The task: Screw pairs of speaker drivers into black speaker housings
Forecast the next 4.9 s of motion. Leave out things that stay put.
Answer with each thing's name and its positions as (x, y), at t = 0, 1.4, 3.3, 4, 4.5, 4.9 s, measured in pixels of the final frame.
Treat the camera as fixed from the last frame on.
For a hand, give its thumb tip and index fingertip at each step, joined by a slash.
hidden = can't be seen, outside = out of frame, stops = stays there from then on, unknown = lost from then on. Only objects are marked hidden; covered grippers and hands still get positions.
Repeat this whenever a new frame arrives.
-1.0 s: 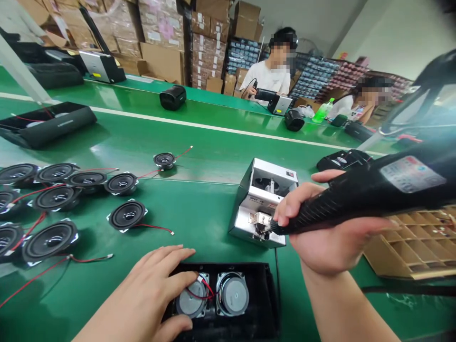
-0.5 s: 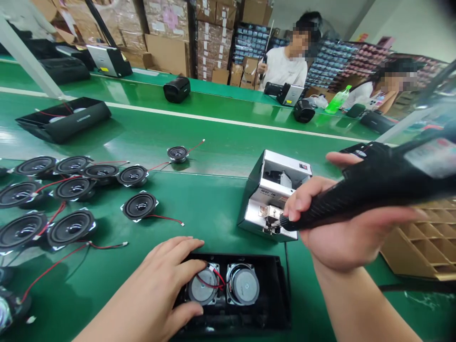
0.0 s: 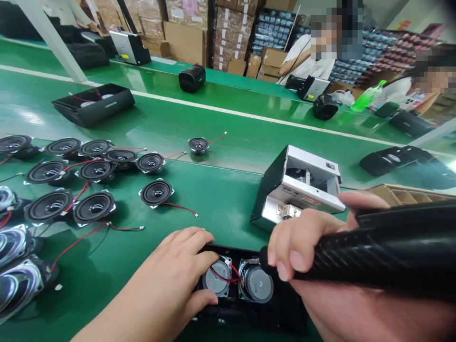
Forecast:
black electric screwdriver: (378, 255) (304, 239) outside outside outside hidden
black speaker housing with two drivers: (244, 292) (237, 288) (238, 287) (237, 286) stops
left hand: (209, 294)/(218, 269) (213, 294)/(218, 268) (215, 292)/(222, 268) (216, 297)/(219, 276) (212, 299)/(217, 274) (194, 282)/(213, 245)

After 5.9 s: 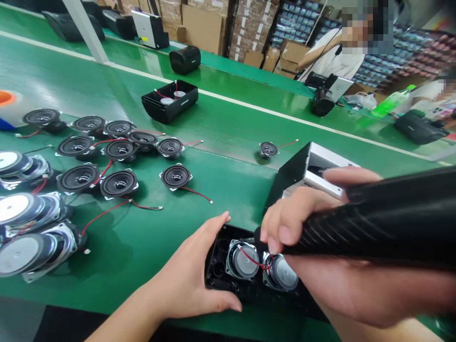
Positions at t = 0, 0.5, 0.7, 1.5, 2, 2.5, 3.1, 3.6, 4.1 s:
black electric screwdriver: (378, 223) (302, 209) (295, 214) (294, 224) (306, 205) (298, 201) outside (447, 278) (313, 325)
black speaker housing with two drivers: (262, 273) (253, 270) (253, 271) (255, 272) (255, 274) (257, 270) (263, 266) (266, 271) (255, 269)
left hand: (241, 314)/(227, 216) (241, 322)/(229, 217) (239, 323)/(228, 217) (242, 320)/(231, 216) (241, 319)/(228, 216) (244, 317)/(231, 215) (232, 290)/(221, 214) (239, 312)/(226, 213) (241, 322)/(229, 216)

